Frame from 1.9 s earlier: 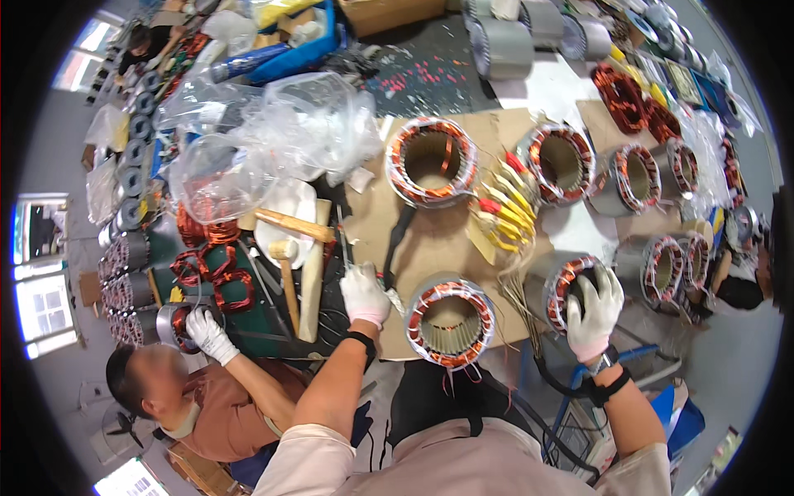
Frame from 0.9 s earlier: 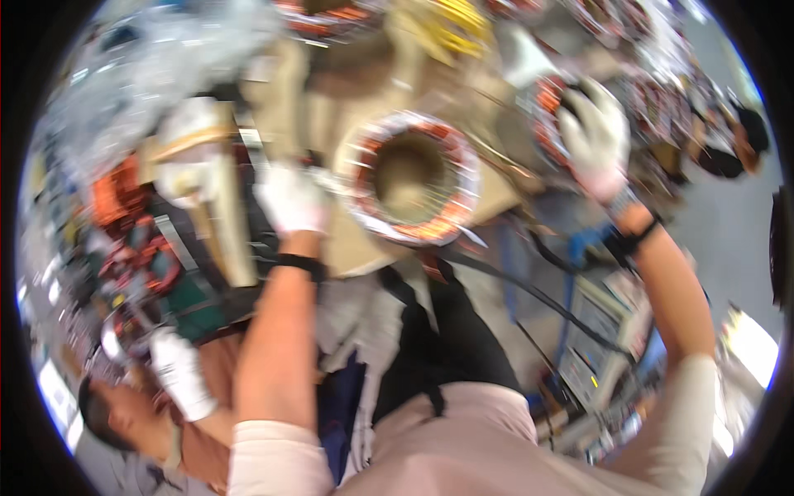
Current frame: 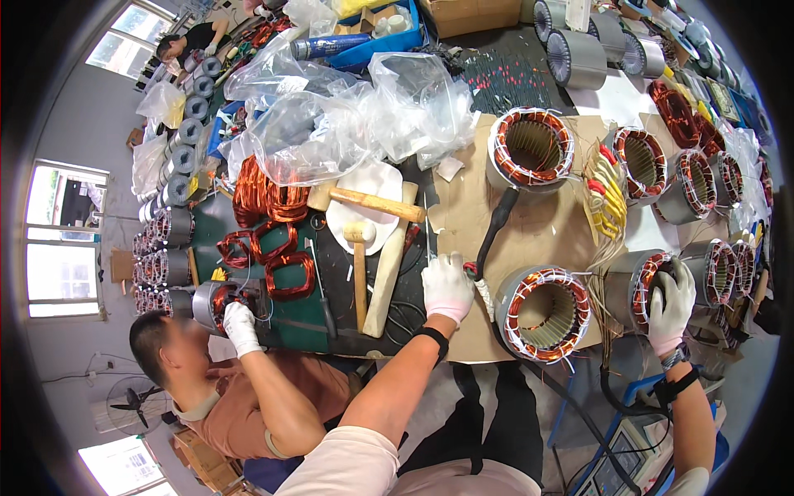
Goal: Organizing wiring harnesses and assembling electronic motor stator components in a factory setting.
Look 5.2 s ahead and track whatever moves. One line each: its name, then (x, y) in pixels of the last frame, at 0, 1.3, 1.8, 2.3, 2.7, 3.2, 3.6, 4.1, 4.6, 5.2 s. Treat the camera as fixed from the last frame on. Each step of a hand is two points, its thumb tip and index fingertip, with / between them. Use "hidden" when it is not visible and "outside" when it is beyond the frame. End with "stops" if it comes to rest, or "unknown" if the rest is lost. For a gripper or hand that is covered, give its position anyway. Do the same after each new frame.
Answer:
test board with yellow and red clip leads: (604, 190) (604, 190) (604, 190) (604, 190) (604, 190) (604, 190) (604, 190) (604, 190) (577, 191) (554, 191)
left hand: (461, 272)/(458, 261) (459, 272)/(456, 261) (459, 272)/(455, 261) (459, 272)/(456, 262) (459, 272)/(456, 261) (458, 273)/(455, 260) (452, 266)/(447, 255) (528, 229)/(520, 220) (527, 186)/(544, 184) (542, 200)/(546, 206)
right hand: (662, 292)/(665, 273) (660, 292)/(664, 273) (660, 291)/(665, 273) (661, 292)/(665, 274) (661, 291)/(665, 273) (662, 291)/(665, 275) (650, 287)/(658, 272) (645, 289)/(655, 278) (621, 223)/(629, 212) (554, 217)/(554, 212)

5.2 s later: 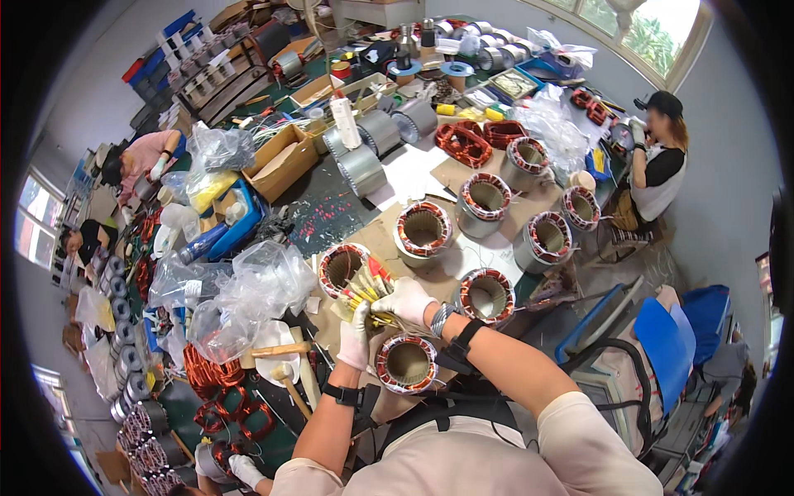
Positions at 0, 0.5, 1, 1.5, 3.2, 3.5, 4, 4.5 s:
test board with yellow and red clip leads: (368, 291) (553, 303) (561, 344) (598, 317) (589, 337) (580, 347) stops
thick black cable with clamp: hidden (350, 337) (418, 352) (491, 363) (511, 336) stops
left hand: (365, 301)/(377, 298) (353, 312)/(347, 312) (407, 412)/(407, 408) (496, 364)/(493, 371) (570, 309)/(569, 305) (568, 318)/(567, 314) (566, 320)/(563, 315) (562, 322)/(564, 313)
right hand: (378, 305)/(382, 299) (568, 322)/(558, 298) (581, 360)/(572, 333) (607, 332)/(602, 316) (610, 327)/(594, 318) (597, 331)/(581, 324) (598, 328)/(581, 323) (599, 324)/(578, 325)

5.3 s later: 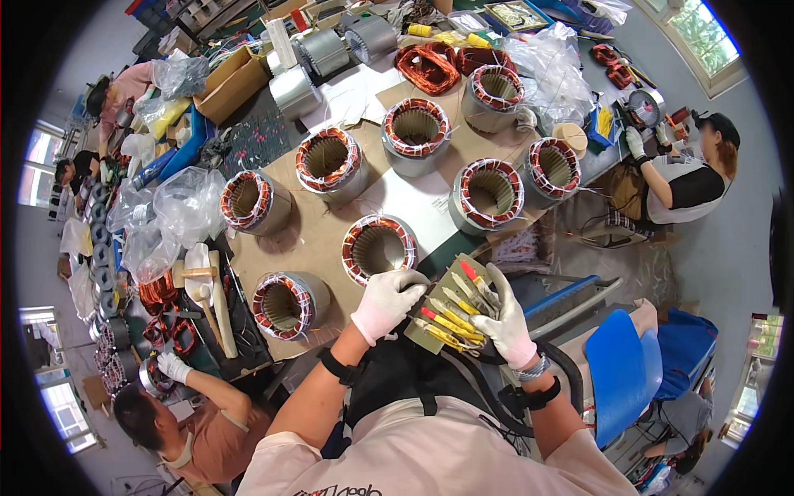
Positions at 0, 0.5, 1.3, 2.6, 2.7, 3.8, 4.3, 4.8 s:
test board with yellow and red clip leads: (454, 306) (451, 309) (457, 288) (460, 287) (459, 286) (451, 283) (454, 285) (449, 280)
left hand: (419, 289)/(423, 283) (421, 292)/(424, 288) (429, 320)/(439, 310) (408, 297)/(407, 295) (405, 296)/(404, 294) (382, 245)/(383, 232) (384, 219)/(385, 213) (407, 242)/(409, 233)
right hand: (476, 321)/(489, 265) (472, 323)/(484, 269) (498, 325)/(498, 304) (464, 315)/(453, 293) (464, 315)/(453, 293) (475, 284)/(465, 259) (477, 279)/(469, 262) (470, 269)/(466, 256)

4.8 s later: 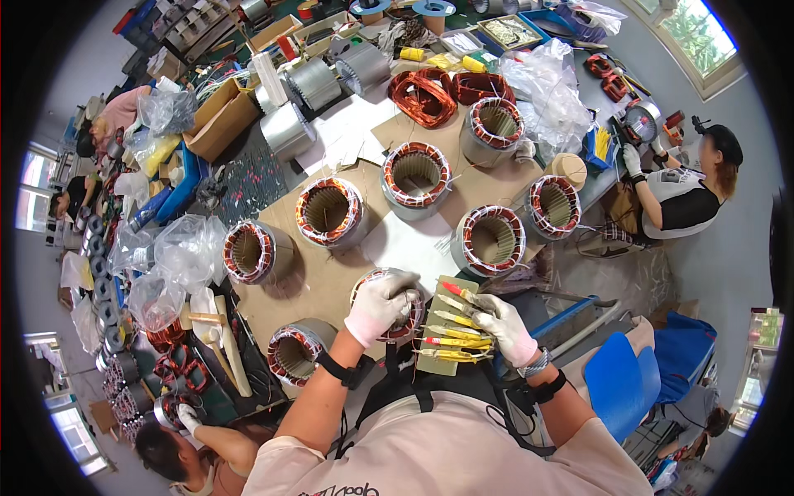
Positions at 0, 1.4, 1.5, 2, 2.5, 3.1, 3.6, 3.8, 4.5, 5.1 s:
left hand: (413, 296)/(415, 286) (412, 304)/(414, 294) (407, 309)/(413, 294) (393, 335)/(398, 325) (377, 343)/(389, 331) (385, 346)/(382, 331) (425, 369)/(425, 352) (429, 368)/(434, 361) (404, 358)/(400, 358) (365, 265)/(369, 250)
right hand: (474, 317)/(470, 301) (471, 316)/(468, 296) (473, 314)/(473, 289) (465, 339)/(475, 284) (466, 336)/(477, 284) (467, 338)/(476, 284) (467, 342)/(477, 287) (473, 340)/(490, 291) (464, 342)/(456, 319) (467, 338)/(458, 316)

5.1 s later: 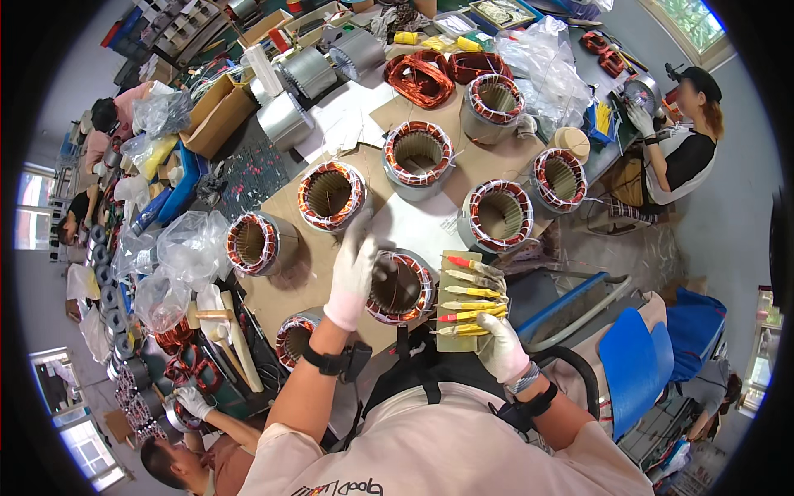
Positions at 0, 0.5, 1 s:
left hand: (371, 246)/(374, 231) (424, 302)/(419, 295) (417, 312)/(405, 298)

